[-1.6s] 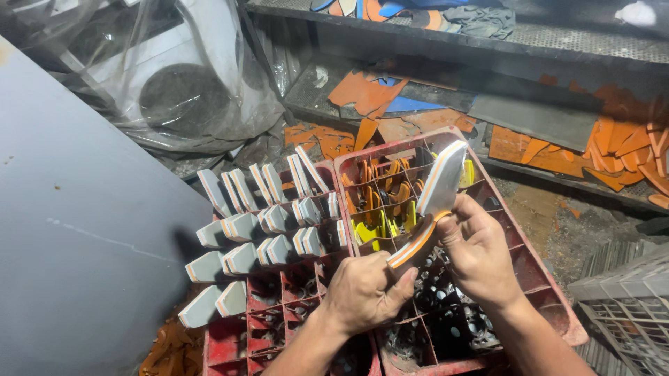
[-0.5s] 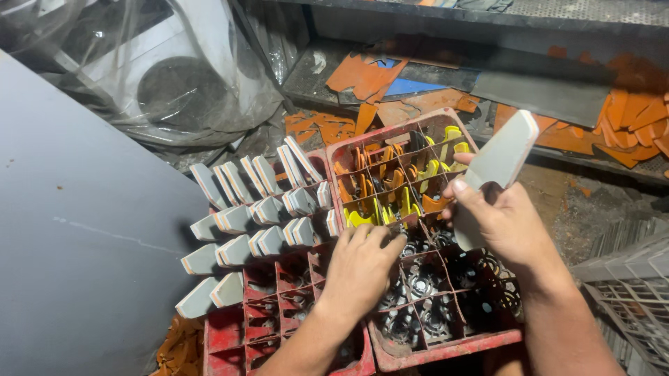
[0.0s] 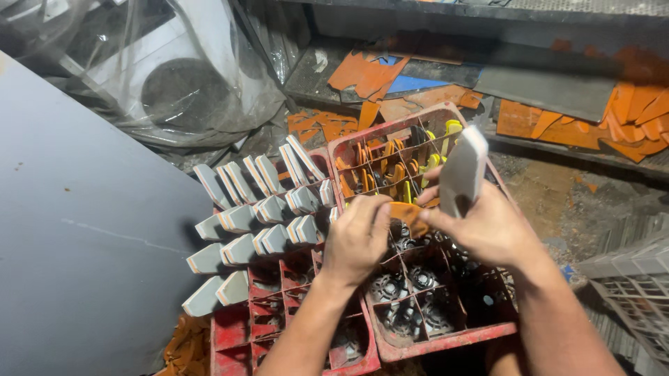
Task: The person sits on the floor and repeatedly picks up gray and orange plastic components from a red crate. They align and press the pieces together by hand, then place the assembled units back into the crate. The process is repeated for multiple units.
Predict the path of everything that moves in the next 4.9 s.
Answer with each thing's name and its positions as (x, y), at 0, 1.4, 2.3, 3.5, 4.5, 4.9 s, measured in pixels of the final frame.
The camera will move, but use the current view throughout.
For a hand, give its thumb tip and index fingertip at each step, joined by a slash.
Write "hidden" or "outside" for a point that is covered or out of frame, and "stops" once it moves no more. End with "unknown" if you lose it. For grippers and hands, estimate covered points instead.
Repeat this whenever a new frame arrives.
gray layered plastic blank with orange stripe: (463, 175) (448, 181) (449, 197) (444, 195) (444, 189) (428, 183)
curved black and orange handle piece: (407, 216) (411, 218) (416, 225) (413, 225) (418, 225) (408, 216)
left hand: (390, 208)/(389, 202) (412, 238)/(405, 210) (418, 242)/(409, 215) (417, 242)/(409, 214) (420, 243)/(413, 218) (406, 239)/(384, 200)
right hand: (423, 210)/(426, 177) (447, 196)/(431, 185) (425, 216)/(418, 200) (422, 215)/(417, 201) (424, 211)/(422, 197) (425, 212)/(425, 188)

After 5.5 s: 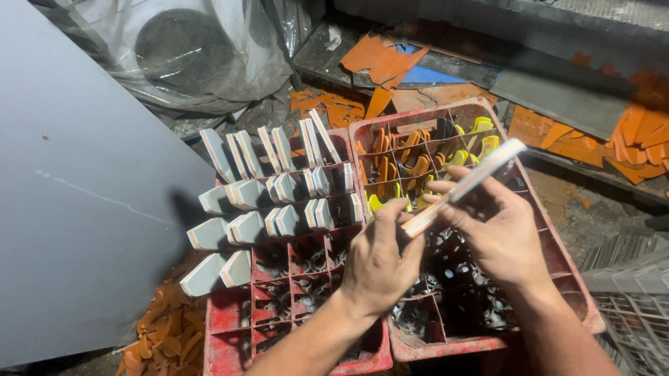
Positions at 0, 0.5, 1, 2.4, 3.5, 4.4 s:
gray layered plastic blank with orange stripe: (465, 186) (500, 228) (507, 215) (432, 193) (449, 184) (467, 202)
curved black and orange handle piece: (426, 214) (438, 233) (452, 242) (422, 225) hidden (434, 245)
left hand: (426, 235)/(405, 196) (453, 265)/(439, 239) (463, 267)/(456, 242) (446, 261)/(439, 235) (428, 238)/(422, 237) (433, 252)/(460, 275)
right hand: (446, 206)/(449, 178) (461, 236)/(455, 200) (472, 240)/(448, 201) (443, 221)/(455, 215) (441, 218)/(447, 188) (454, 229)/(436, 198)

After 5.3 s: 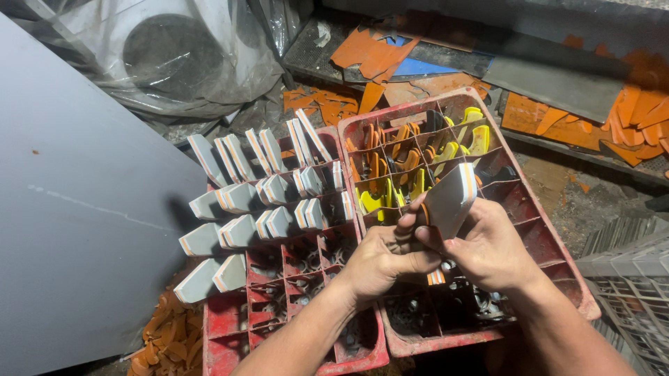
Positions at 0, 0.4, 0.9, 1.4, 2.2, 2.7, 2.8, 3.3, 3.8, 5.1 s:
gray layered plastic blank with orange stripe: (447, 209) (447, 201) (434, 206) (465, 190) (412, 280) (420, 242) (412, 227) (456, 198) (446, 204) hidden
curved black and orange handle piece: (425, 238) (427, 235) (422, 238) (433, 229) (417, 258) (409, 274) (402, 263) (418, 227) (423, 230) hidden
left hand: (433, 258)/(440, 248) (436, 252)/(446, 243) (430, 250)/(444, 243) (419, 239)/(442, 250) (415, 249)/(428, 264) (403, 232)/(431, 248) (389, 218)/(427, 249) (439, 250)/(442, 254) (443, 254)/(450, 235) (473, 296)/(455, 285)
right hand: (439, 236)/(420, 208) (438, 227)/(422, 197) (421, 229)/(413, 205) (455, 220)/(433, 185) (454, 237)/(420, 256) (447, 182)/(410, 227) (448, 177)/(409, 214) (432, 225)/(417, 207) (435, 225)/(420, 204) (538, 202)/(555, 166)

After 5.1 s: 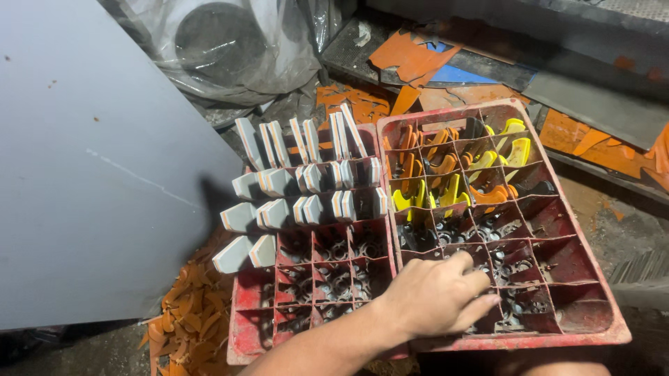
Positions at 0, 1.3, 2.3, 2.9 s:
gray layered plastic blank with orange stripe: (262, 251) (540, 228) (404, 156) (402, 170)
left hand: (494, 305)/(476, 293) (470, 207)/(493, 217) (412, 180)/(422, 161) (411, 191)/(425, 174)
right hand: (572, 220)/(594, 186) (541, 224)/(525, 149) (423, 233)/(416, 218) (506, 197)/(508, 201)

